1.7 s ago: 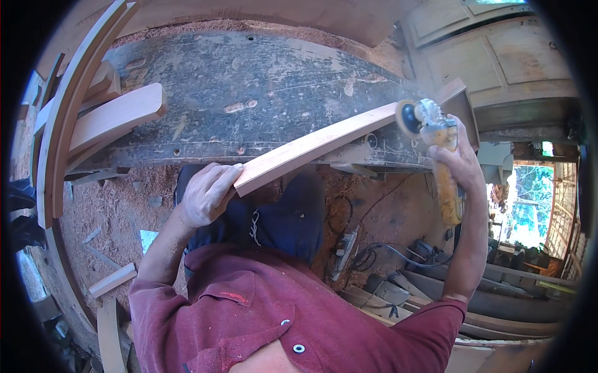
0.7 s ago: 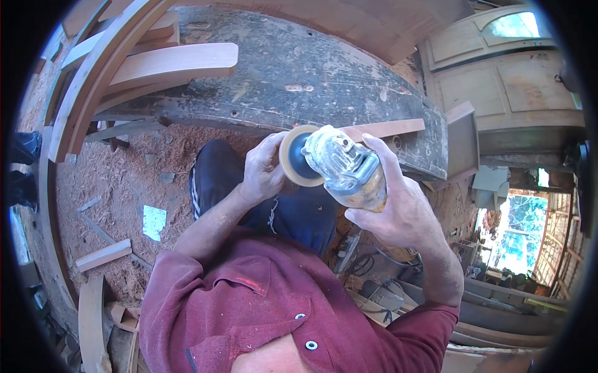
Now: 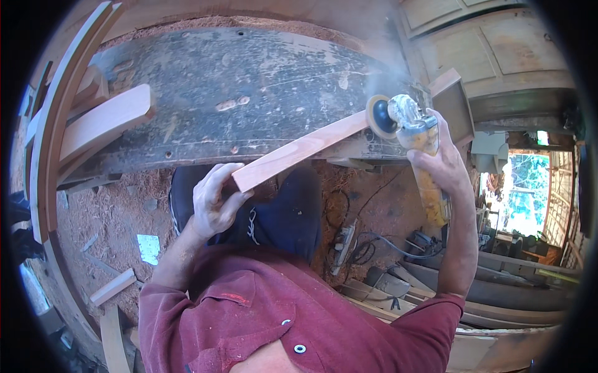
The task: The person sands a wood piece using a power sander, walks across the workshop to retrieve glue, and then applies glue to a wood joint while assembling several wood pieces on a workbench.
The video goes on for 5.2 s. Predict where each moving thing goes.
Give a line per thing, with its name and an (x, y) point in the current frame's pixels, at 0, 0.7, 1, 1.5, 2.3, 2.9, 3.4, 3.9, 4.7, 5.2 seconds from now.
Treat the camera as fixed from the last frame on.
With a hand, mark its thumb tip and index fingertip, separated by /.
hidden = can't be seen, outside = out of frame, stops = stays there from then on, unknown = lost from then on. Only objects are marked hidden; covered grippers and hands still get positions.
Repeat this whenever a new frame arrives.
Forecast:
yellow power sander: (420, 149) (393, 168) (306, 199) (394, 147) (394, 171) (405, 190) (338, 202) (366, 182) (448, 146) (321, 201)
short pale wood piece: (313, 143) (315, 138) (325, 130) (310, 128) (309, 145) (319, 150) (346, 144) (331, 143) (329, 135) (327, 137)
left hand: (251, 192)/(242, 165) (248, 180)/(239, 155) (250, 178)/(242, 154) (233, 183)/(229, 160) (243, 175)/(240, 152) (266, 178)/(249, 149) (267, 173)/(260, 152) (261, 180)/(254, 157) (252, 181)/(249, 160) (264, 176)/(254, 156)
right hand: (416, 153)/(431, 110) (393, 189)/(421, 127) (321, 239)/(332, 157) (391, 171)/(410, 120) (394, 186)/(420, 114) (396, 217)/(436, 135) (340, 234)/(361, 142) (368, 214)/(386, 137) (443, 142)/(459, 117) (332, 248)/(343, 153)

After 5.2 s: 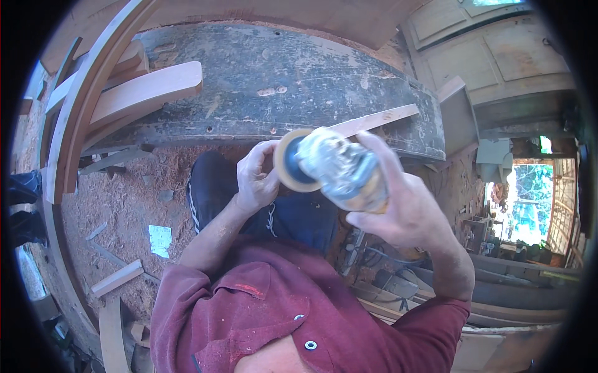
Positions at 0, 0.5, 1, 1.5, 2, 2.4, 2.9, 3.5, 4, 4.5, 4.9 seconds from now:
yellow power sander: (350, 177) (395, 164) (434, 145) (442, 143) (401, 133) (449, 134) (431, 165) (337, 168) (418, 160) (447, 150) (421, 166)
short pale wood piece: (350, 128) (342, 134) (333, 130) (338, 119) (326, 123) (337, 128) (335, 129) (348, 120) (327, 123) (318, 119) (321, 122)
left hand: (291, 162)/(284, 142) (281, 165)/(280, 143) (270, 171)/(267, 147) (260, 157)/(233, 123) (293, 146)/(290, 124) (293, 150)/(294, 122) (289, 147)/(277, 131) (274, 145)/(270, 123) (268, 144)/(266, 124) (253, 137)/(245, 107) (266, 149)/(258, 123)
right hand: (359, 221)/(369, 136) (395, 186)/(410, 127) (433, 147)/(444, 113) (441, 144)/(458, 111) (403, 154)/(414, 103) (447, 132)/(462, 110) (430, 179)/(457, 125) (346, 211)/(365, 113) (413, 175)/(435, 122) (447, 145)/(460, 126) (420, 185)/(444, 130)

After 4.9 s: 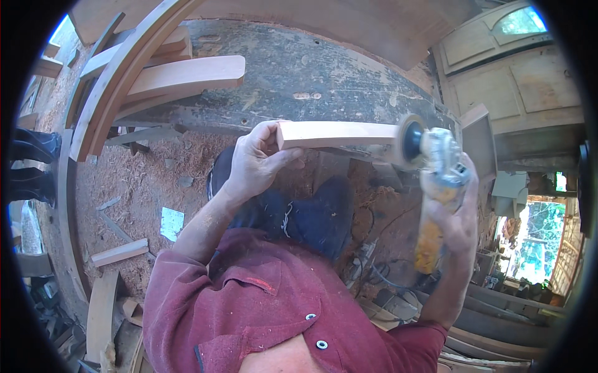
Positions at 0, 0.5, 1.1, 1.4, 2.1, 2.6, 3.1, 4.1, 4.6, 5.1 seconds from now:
yellow power sander: (439, 185) (361, 182) (444, 169) (464, 166) (405, 265) (383, 267) (383, 260) (300, 320) (346, 214) (299, 159)
short pale wood piece: (350, 133) (366, 132) (344, 131) (339, 134) (357, 114) (357, 114) (357, 114) (369, 112) (345, 110) (341, 116)
left hand: (297, 148)/(293, 123) (299, 151)/(290, 138) (285, 150)/(282, 138) (261, 144)/(260, 126) (360, 291)/(387, 287) (343, 277)/(369, 279) (348, 288)/(352, 255) (383, 151)/(409, 129) (317, 124)/(310, 88) (329, 130)/(316, 103)
right hand: (435, 202)/(464, 153) (364, 226)/(390, 140) (439, 173)/(459, 138) (458, 164)/(480, 151) (418, 263)/(401, 246) (396, 264)/(384, 247) (381, 260)/(370, 250) (285, 320)/(290, 320) (338, 224)/(346, 213) (291, 144)/(299, 138)

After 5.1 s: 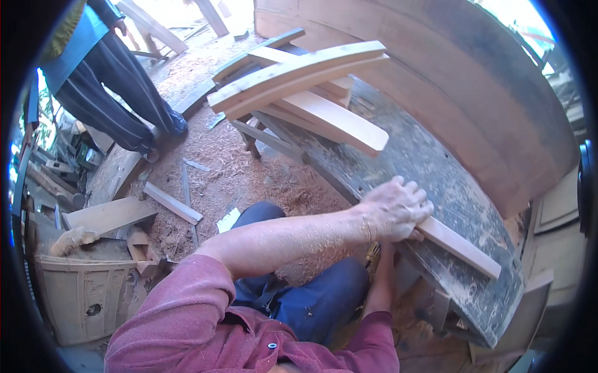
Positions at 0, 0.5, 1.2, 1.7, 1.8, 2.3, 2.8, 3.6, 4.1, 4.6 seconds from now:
yellow power sander: (373, 256) (380, 253) (387, 254) (387, 254) (387, 254) (387, 254) (387, 254) (387, 254) hidden hidden
short pale wood piece: (435, 231) (448, 233) (444, 224) (474, 240) (471, 247) (471, 253) (459, 205) (421, 178) (435, 180) (442, 183)
pair of long wood pieces: (297, 76) (297, 76) (303, 70) (380, 87) (423, 134) (436, 188) (408, 144) (416, 159) (424, 165) (432, 164)
left hand: (419, 238)/(421, 208) (427, 235)/(435, 206) (295, 93)/(299, 57) (363, 99)/(370, 92) (416, 152)/(413, 141) (425, 197)/(446, 157) (432, 162)/(429, 120) (400, 176)/(424, 138) (395, 205)/(423, 154) (364, 274)/(373, 231)
right hand: (374, 239)/(384, 237) (383, 255)/(396, 255) (444, 240)/(467, 221) (470, 234)/(483, 233) (468, 241)/(481, 238) (471, 240)/(475, 235) (461, 206)/(469, 204) (463, 261)/(480, 259) (457, 265)/(475, 258) outside

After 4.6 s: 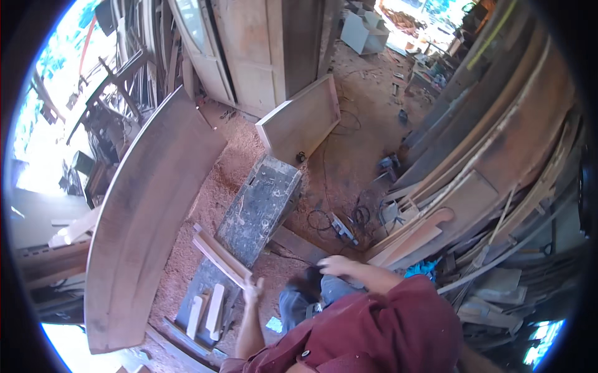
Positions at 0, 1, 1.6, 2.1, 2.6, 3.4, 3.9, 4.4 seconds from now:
left hand: (267, 281)/(252, 276) (418, 16)/(440, 16) (405, 48)/(407, 53) (400, 60)/(397, 58) (358, 95)/(352, 97) (385, 43)/(381, 44) (381, 40)/(378, 42) (390, 40)/(390, 43)
right hand: (323, 273)/(321, 265) (383, 240)/(384, 241) (419, 147)/(420, 150) (418, 126)/(417, 128) (431, 99)/(430, 102) (418, 77)/(418, 81) (416, 51)/(416, 52) (406, 37)/(406, 38)

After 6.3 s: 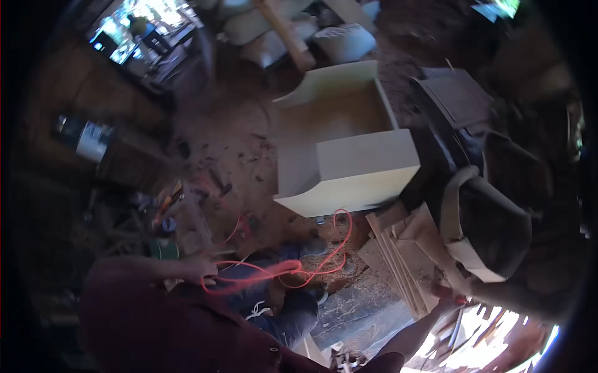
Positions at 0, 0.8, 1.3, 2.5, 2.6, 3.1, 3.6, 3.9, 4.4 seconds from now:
orange hose: (280, 268) (182, 214) (355, 312) stops
white glue bottle with red cap: (452, 299) (297, 298) (256, 252) (318, 280) (340, 283) (353, 252) (441, 294) (455, 319) (422, 346)
left hand: (216, 286)/(212, 278) (168, 210)/(173, 217) (175, 134)/(174, 135) (285, 287)/(319, 280) (305, 293)/(341, 282) (336, 279)/(356, 250) (428, 322)/(448, 297) (438, 345)/(461, 324) (401, 365)/(427, 353)
right hand: (453, 289)/(468, 293) (283, 302)/(300, 285) (239, 247)/(261, 241) (234, 325)/(238, 330) (233, 326)/(238, 329) outside outside outside outside

